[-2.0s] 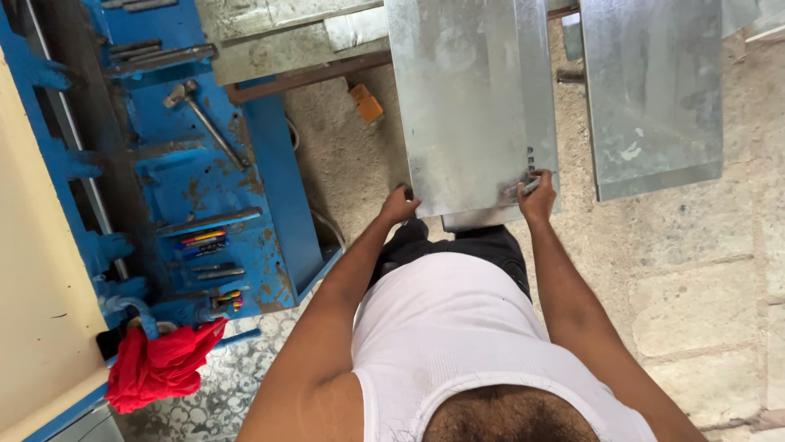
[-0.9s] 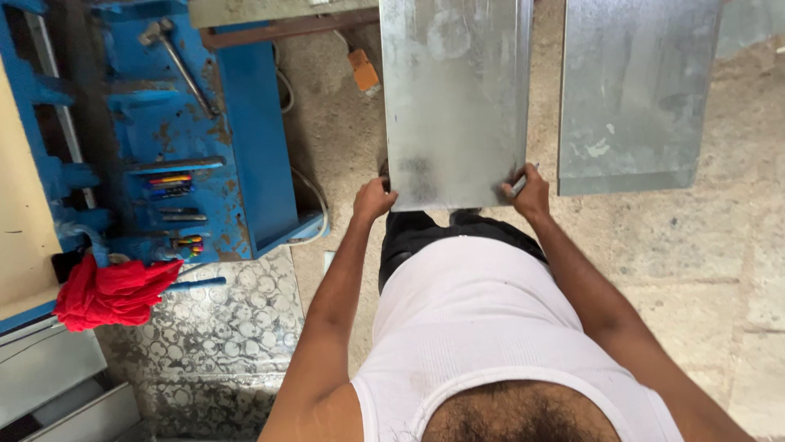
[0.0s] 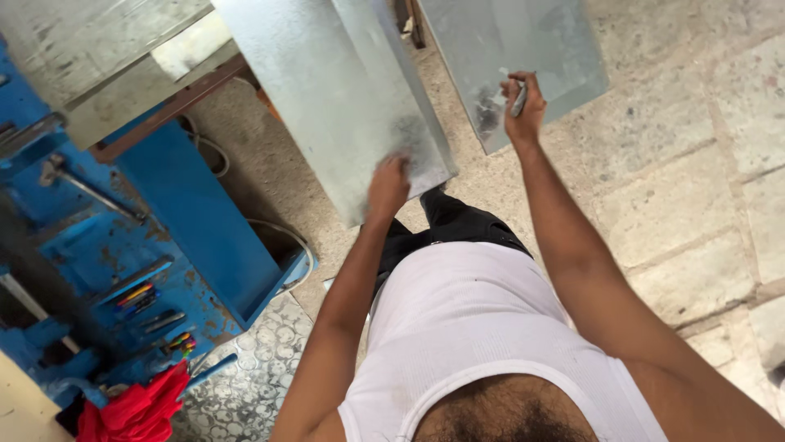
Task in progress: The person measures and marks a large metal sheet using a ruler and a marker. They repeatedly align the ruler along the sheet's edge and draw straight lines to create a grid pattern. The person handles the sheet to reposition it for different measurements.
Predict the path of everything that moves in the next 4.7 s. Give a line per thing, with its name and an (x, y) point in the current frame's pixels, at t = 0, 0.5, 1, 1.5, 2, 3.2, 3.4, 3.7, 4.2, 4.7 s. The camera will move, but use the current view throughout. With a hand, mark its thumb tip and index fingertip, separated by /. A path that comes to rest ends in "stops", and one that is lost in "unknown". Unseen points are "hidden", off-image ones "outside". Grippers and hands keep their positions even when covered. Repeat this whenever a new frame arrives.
grey marker pen: (519, 98) (567, 124) (580, 30) (545, 50) (542, 37) (385, 183) (384, 182) (431, 135) (452, 50) (440, 48)
blue tape measure: (399, 165) (457, 108) (462, 107) (461, 116) (454, 139) (341, 197) (359, 196) (293, 178) (298, 124) (294, 116)
galvanized metal sheet: (515, 55) (515, 55) outside outside outside (373, 100) stops
left hand: (403, 166)/(406, 160) (478, 110)/(459, 121) (477, 108)/(462, 112) (477, 115)/(465, 118) (467, 124)/(456, 116) (348, 209)/(333, 166) (361, 201)/(354, 152) (299, 183)/(295, 175) (299, 120)/(290, 118) (290, 111)/(285, 110)
right hand: (512, 81)/(512, 78) (553, 112)/(561, 104) (559, 30)/(580, 6) (536, 42)/(544, 35) (522, 41)/(535, 23) (363, 190)/(370, 175) (364, 188)/(371, 181) (409, 139)/(422, 129) (445, 44)/(450, 40) (430, 36)/(437, 38)

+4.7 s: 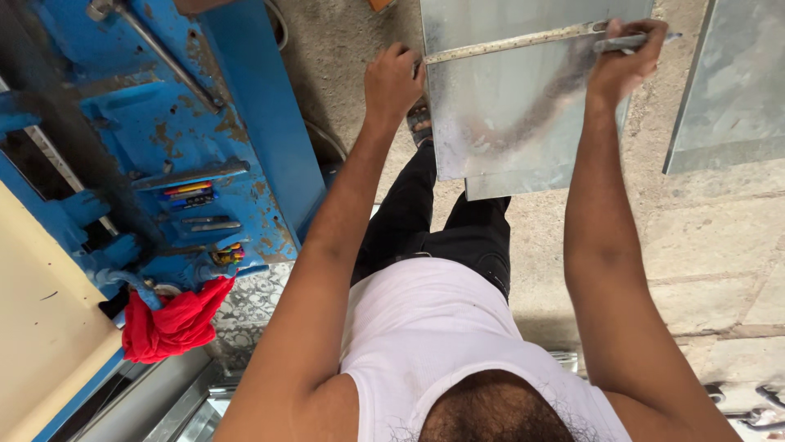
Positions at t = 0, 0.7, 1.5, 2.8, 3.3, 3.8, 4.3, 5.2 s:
grey marker pen: (628, 42) (465, 71) (460, 72) (464, 73) (482, 69) (528, 162) (572, 186) (682, 181)
blue tape measure: (418, 64) (413, 51) (412, 53) (411, 54) (413, 51) (399, 63) (426, 181) (414, 158)
galvanized metal sheet: (527, 80) (527, 80) (527, 80) (527, 80) (527, 80) (527, 80) (500, 30) (472, 19)
left hand: (423, 64)/(417, 59) (417, 56)/(410, 46) (417, 57)/(409, 47) (417, 57)/(410, 49) (417, 54)/(409, 46) (413, 61)/(402, 36) (439, 190)/(427, 161) (433, 170)/(414, 156)
right hand: (625, 22)/(631, 26) (440, 54)/(447, 51) (436, 58)/(443, 51) (439, 62)/(446, 59) (452, 62)/(458, 61) (501, 153)/(504, 155) (570, 167)/(574, 155) (682, 160)/(687, 155)

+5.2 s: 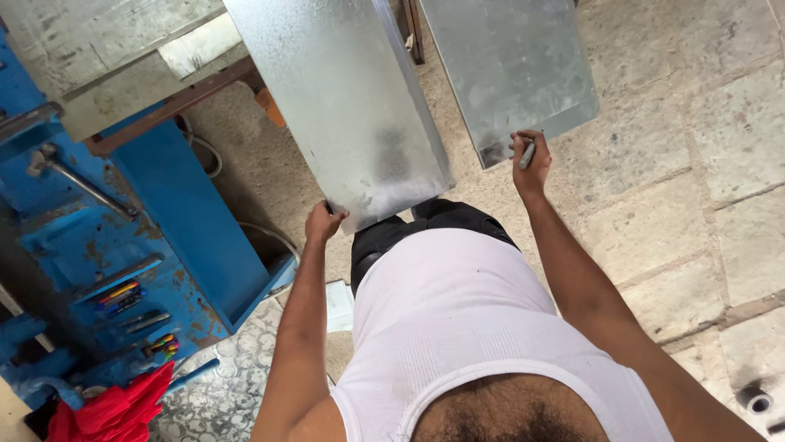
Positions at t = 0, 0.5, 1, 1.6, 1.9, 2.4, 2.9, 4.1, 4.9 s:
grey marker pen: (527, 153) (528, 136) (560, 99) (531, 91) (575, 36) (499, 72) (494, 103) (393, 172) (454, 71)
blue tape measure: (330, 209) (334, 206) (387, 170) (458, 122) (451, 134) (448, 137) (436, 163) (367, 188) (303, 145)
galvanized metal sheet: (343, 98) (341, 81) (334, 83) (334, 83) (334, 83) (334, 83) (334, 83) hidden hidden
galvanized metal sheet: (513, 68) (513, 68) (513, 68) (517, 62) (517, 34) (489, 27) (463, 28) (376, 85) (376, 85)
left hand: (347, 214)/(332, 208) (353, 216)/(333, 205) (405, 181)/(389, 159) (471, 121)/(459, 117) (461, 137)/(449, 124) (463, 132)/(444, 122) (450, 147)/(444, 142) (374, 195)/(356, 145) (309, 143)/(304, 141)
right hand: (517, 138)/(520, 134) (516, 124)/(528, 114) (540, 97)/(561, 73) (520, 83)/(533, 82) (561, 32)/(583, 7) (484, 70)/(497, 56) (480, 103)/(488, 81) (373, 180)/(379, 168) (436, 71)/(447, 65)

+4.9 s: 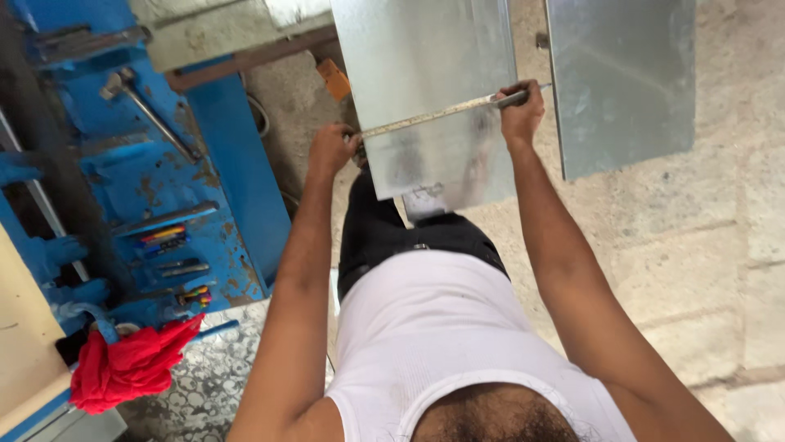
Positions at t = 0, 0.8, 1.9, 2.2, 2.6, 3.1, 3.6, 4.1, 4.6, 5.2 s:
grey marker pen: (518, 97) (504, 91) (385, 115) (384, 114) (384, 116) (385, 116) (398, 116) (494, 155) (548, 196) (561, 242)
blue tape measure: (352, 139) (355, 116) (347, 106) (348, 106) (347, 107) (348, 108) (348, 110) (365, 131) (369, 205) (423, 204)
left hand: (358, 138)/(353, 134) (360, 115)/(356, 110) (353, 105)/(349, 99) (353, 106)/(349, 100) (351, 106)/(348, 100) (353, 108)/(348, 102) (352, 109)/(347, 104) (369, 131)/(363, 126) (370, 191)/(348, 178) (431, 218)/(411, 201)
right hand: (499, 93)/(512, 90) (495, 84)/(502, 82) (365, 106)/(370, 104) (365, 106)/(369, 104) (366, 108)/(369, 106) (367, 110)/(371, 109) (377, 115)/(380, 115) (468, 145)/(472, 150) (546, 173)/(548, 162) (561, 222)/(558, 221)

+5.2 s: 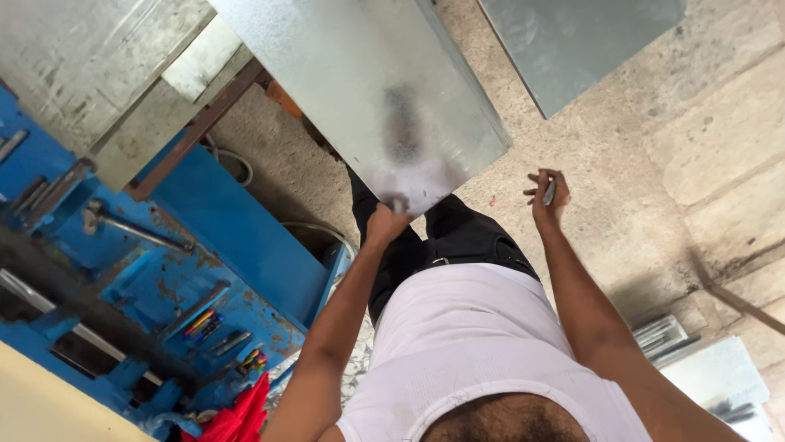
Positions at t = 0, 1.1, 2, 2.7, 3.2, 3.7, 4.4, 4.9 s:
grey marker pen: (549, 192) (606, 87) (478, 203) (451, 175) (425, 172) (413, 113) (409, 62) (300, 152)
blue tape measure: (397, 206) (412, 188) (402, 213) (346, 226) (334, 216) (288, 195) (283, 153) (267, 152)
galvanized metal sheet: (368, 86) (370, 65) (323, 125) hidden hidden hidden hidden hidden
galvanized metal sheet: (577, 39) (576, 12) (429, 96) (374, 126) (374, 106) stops
left hand: (408, 218)/(386, 206) (424, 190)/(416, 176) (413, 200)/(405, 181) (352, 211)/(348, 204) (349, 209)/(311, 172) (296, 194)/(293, 187) (281, 150)/(275, 147) (272, 152)/(264, 147)
right hand: (542, 172)/(540, 170) (587, 76)/(599, 76) (462, 204)/(469, 194) (438, 177)/(446, 158) (406, 172)/(413, 158) (396, 113)/(400, 100) (397, 55)/(405, 53) (277, 145)/(276, 143)

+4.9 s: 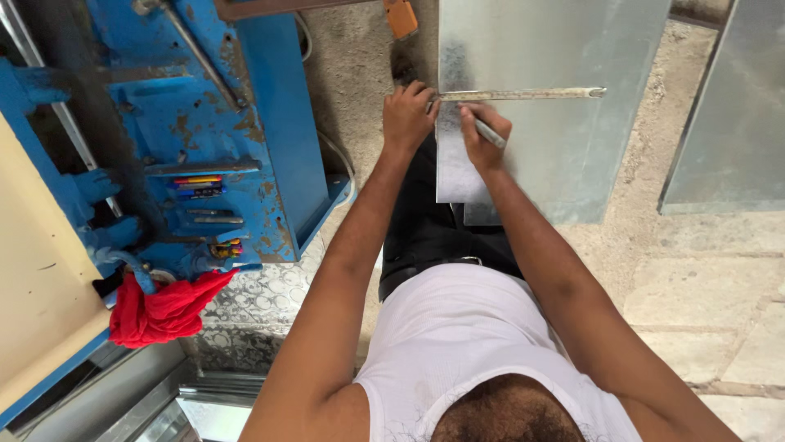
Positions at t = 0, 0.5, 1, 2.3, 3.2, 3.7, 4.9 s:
grey marker pen: (486, 130) (478, 122) (477, 121) (479, 118) (564, 180) (611, 213) (622, 212)
blue tape measure: (432, 99) (431, 99) (432, 100) (434, 99) (429, 106) (437, 183) (459, 181)
galvanized metal sheet: (542, 104) (542, 104) (542, 104) (542, 104) (542, 104) (520, 90) (530, 75)
left hand: (438, 103)/(433, 92) (438, 102)/(432, 91) (437, 101)/(432, 90) (438, 101)/(431, 90) (442, 103)/(433, 76) (448, 194)/(433, 167) (474, 194)/(458, 181)
right hand: (467, 109)/(466, 105) (458, 110)/(463, 105) (457, 110)/(463, 108) (459, 110)/(463, 107) (541, 165)/(545, 162) (613, 194)/(616, 182) (618, 197)/(626, 188)

